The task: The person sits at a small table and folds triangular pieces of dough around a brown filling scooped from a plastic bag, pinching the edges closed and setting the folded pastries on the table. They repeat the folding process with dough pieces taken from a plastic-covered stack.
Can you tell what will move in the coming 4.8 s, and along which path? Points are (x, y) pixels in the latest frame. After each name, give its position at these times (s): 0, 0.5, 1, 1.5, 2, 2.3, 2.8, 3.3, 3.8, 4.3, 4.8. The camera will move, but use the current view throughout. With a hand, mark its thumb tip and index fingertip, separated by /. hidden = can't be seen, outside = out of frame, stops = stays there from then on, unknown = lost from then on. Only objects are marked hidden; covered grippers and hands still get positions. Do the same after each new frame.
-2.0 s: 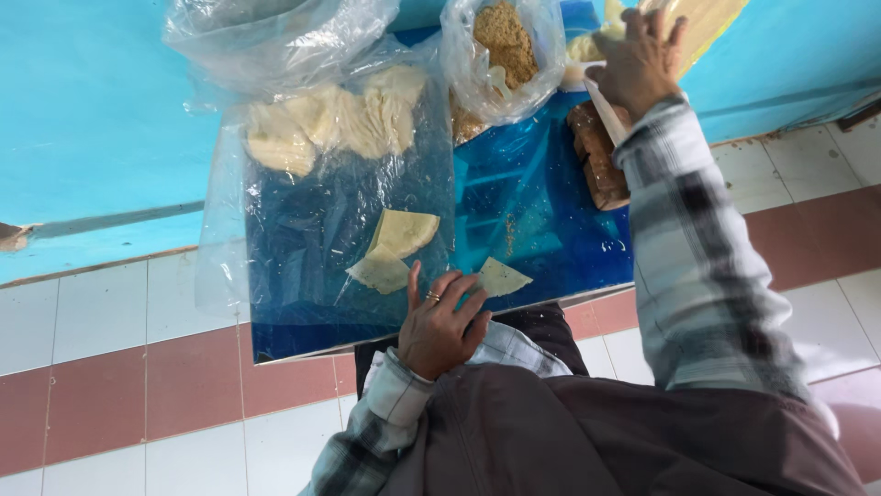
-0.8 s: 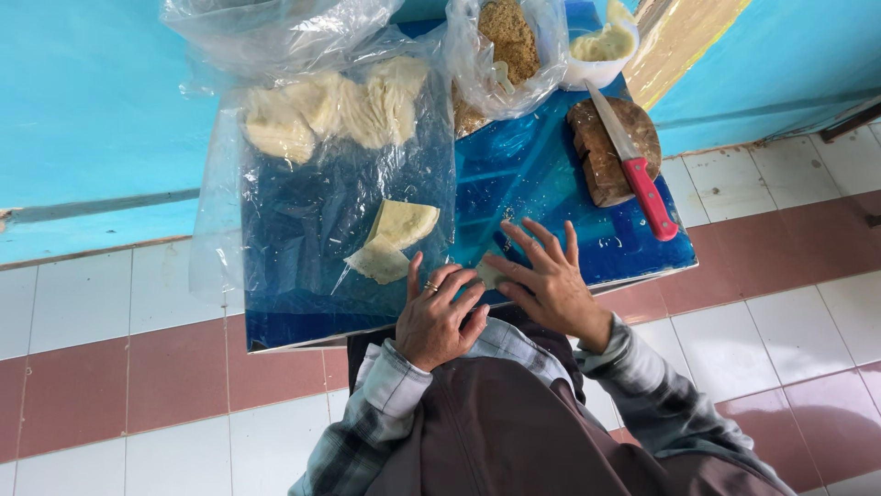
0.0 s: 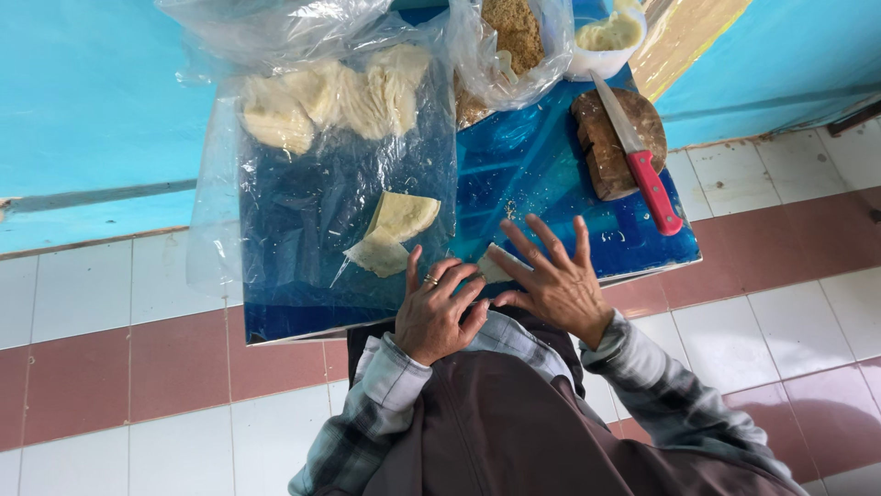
right hand: (490, 302)/(490, 249) (523, 228)/(520, 181) (509, 282)/(507, 230) (501, 336)/(492, 271) (528, 260)/(547, 213) (518, 236)/(530, 185) (500, 287)/(524, 228) (507, 298)/(502, 242) (542, 279)/(533, 234) (528, 274)/(534, 219) (501, 276)/(519, 222)

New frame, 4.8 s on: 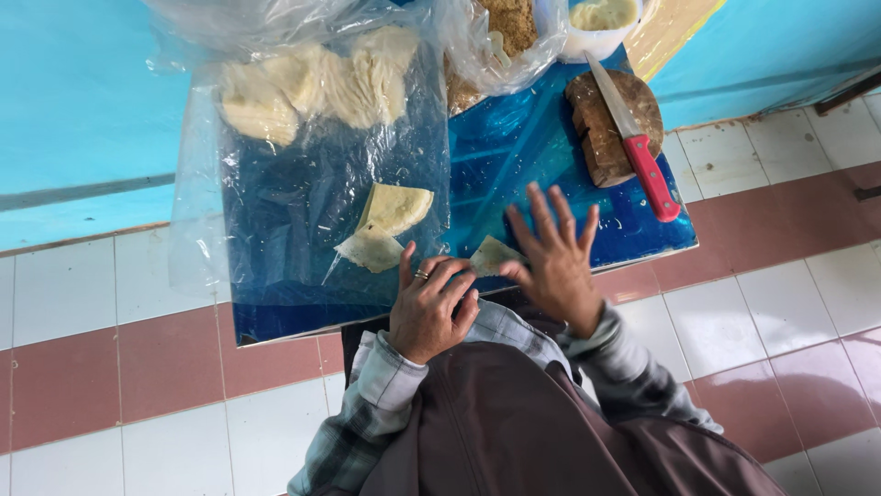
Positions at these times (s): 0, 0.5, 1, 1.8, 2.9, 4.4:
left hand: (474, 294)/(472, 276) (475, 292)/(473, 275) (476, 292)/(474, 274) (475, 293)/(472, 276) (476, 291)/(474, 274) (483, 264)/(482, 254)
right hand: (496, 266)/(514, 210) (511, 264)/(514, 211) (510, 306)/(500, 251) (502, 270)/(498, 218) (507, 304)/(495, 251) (502, 275)/(504, 249)

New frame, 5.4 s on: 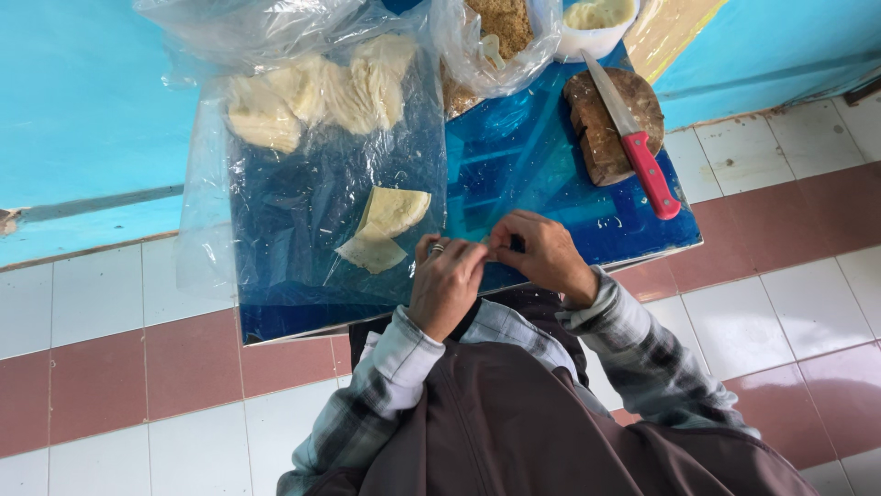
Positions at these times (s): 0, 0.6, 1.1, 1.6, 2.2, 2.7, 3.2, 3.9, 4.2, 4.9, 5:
triangular dough wrapper: (489, 251) (489, 244) (490, 245) (486, 232) (491, 218) hidden hidden hidden hidden hidden hidden
triangular dough wrapper: (370, 254) (370, 254) (370, 254) (370, 254) (370, 254) (370, 254) (370, 254) (430, 260) (499, 254) (488, 245) (492, 248)
left hand: (482, 258)/(482, 251) (485, 253)/(481, 250) (486, 247)/(482, 244) (481, 240)/(484, 230) (482, 220)/(481, 220) (370, 155)/(368, 141) unknown
right hand: (490, 255)/(497, 242) (493, 250)/(496, 239) (496, 240)/(497, 235) (498, 247)/(492, 227) (521, 240)/(513, 218) (555, 234)/(551, 218) (566, 237)/(563, 220) (467, 259)/(459, 207) (495, 258)/(495, 207) (580, 52)/(590, 25) (577, 47)/(588, 26)

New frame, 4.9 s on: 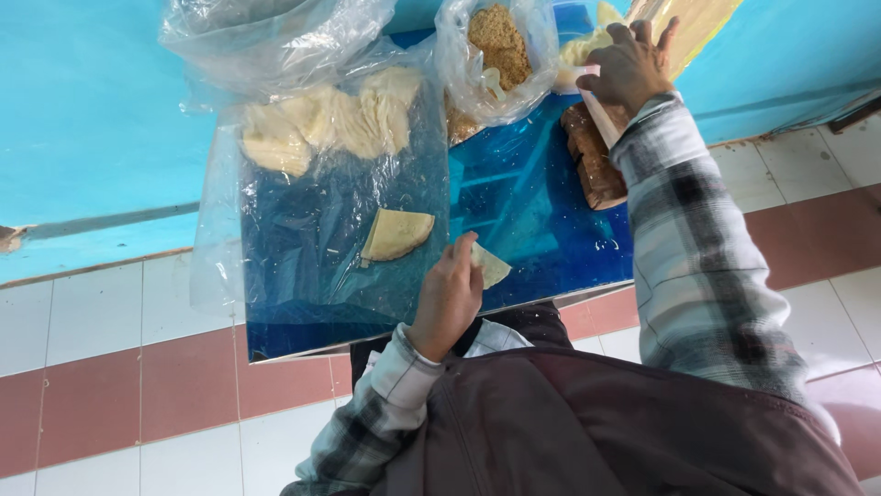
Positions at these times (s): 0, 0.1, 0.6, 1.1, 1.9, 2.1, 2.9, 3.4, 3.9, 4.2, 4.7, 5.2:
small white plastic spoon: (491, 83) (491, 83) (491, 83) (491, 83) (491, 83) (491, 83) (491, 83) (504, 57) (508, 53) (514, 54) (503, 254) (488, 261)
left hand: (480, 267)/(472, 233) (480, 270)/(477, 237) (471, 291)/(474, 275) (468, 296)/(469, 278) (472, 297)/(470, 281) (470, 299)/(470, 281) (468, 298)/(468, 279) (474, 307)/(474, 281) (460, 286)/(455, 272) (461, 279)/(454, 278) (462, 278)/(450, 280) (462, 274)/(453, 271)
right hand: (575, 83)/(585, 58) (572, 78)/(582, 59) (567, 80)/(573, 62) (501, 274)/(473, 252) (485, 294)/(480, 244) (483, 297)/(478, 249) (559, 169)/(559, 143) (530, 51)/(532, 52) (541, 42)/(536, 44) (549, 54)/(544, 57) (539, 249)/(537, 244) (544, 281)/(522, 260)

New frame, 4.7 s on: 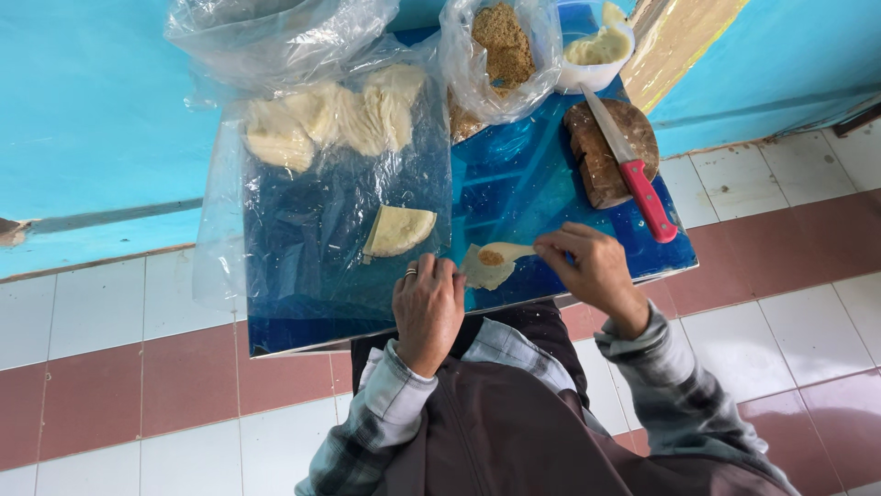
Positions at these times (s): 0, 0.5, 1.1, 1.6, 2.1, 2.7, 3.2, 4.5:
triangular dough wrapper: (487, 270) (487, 270) (485, 266) (487, 268) (487, 266) (483, 266) (482, 267) (476, 254)
small white plastic spoon: (504, 252) (489, 260) (519, 212) (524, 14) (495, 85) stops
left hand: (463, 276)/(451, 277) (463, 272)/(454, 269) (465, 276)/(458, 261) (469, 276)/(464, 258) (473, 276)/(469, 255) (475, 285)/(478, 261) (476, 287)/(476, 276) (473, 269)/(469, 263)
right hand: (540, 248)/(538, 243) (545, 279)/(523, 259) (565, 224)/(552, 205) (516, 51)/(523, 37) (504, 272)/(513, 263) (500, 280)/(500, 263) (491, 292)/(488, 271) (479, 264)/(482, 255)

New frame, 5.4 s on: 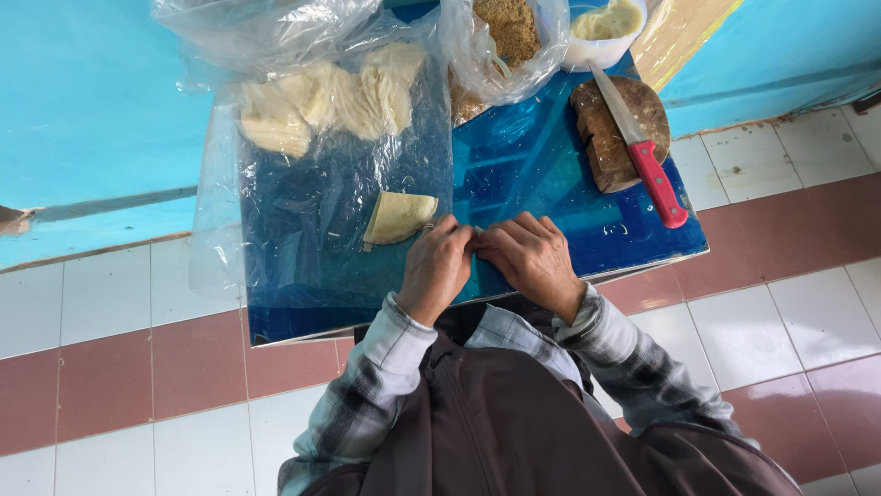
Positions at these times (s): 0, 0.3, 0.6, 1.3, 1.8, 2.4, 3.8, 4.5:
triangular dough wrapper: (476, 237) (474, 236) (473, 231) (449, 194) hidden hidden hidden hidden
triangular dough wrapper: hidden hidden hidden hidden hidden (402, 210) (500, 235) (500, 235)
left hand: (470, 243)/(471, 240) (472, 245)/(471, 236) (468, 236)/(469, 227) (429, 198)/(421, 202) (283, 21)/outside (382, 233)/(378, 225) (481, 271)/(480, 253) (485, 276)/(482, 254)
right hand: (483, 252)/(485, 238) (486, 240)/(483, 231) (489, 247)/(482, 226) (547, 225)/(547, 205) (563, 234)/(564, 216) (413, 218)/(414, 209) (555, 184)/(542, 171) (588, 58)/(586, 40)

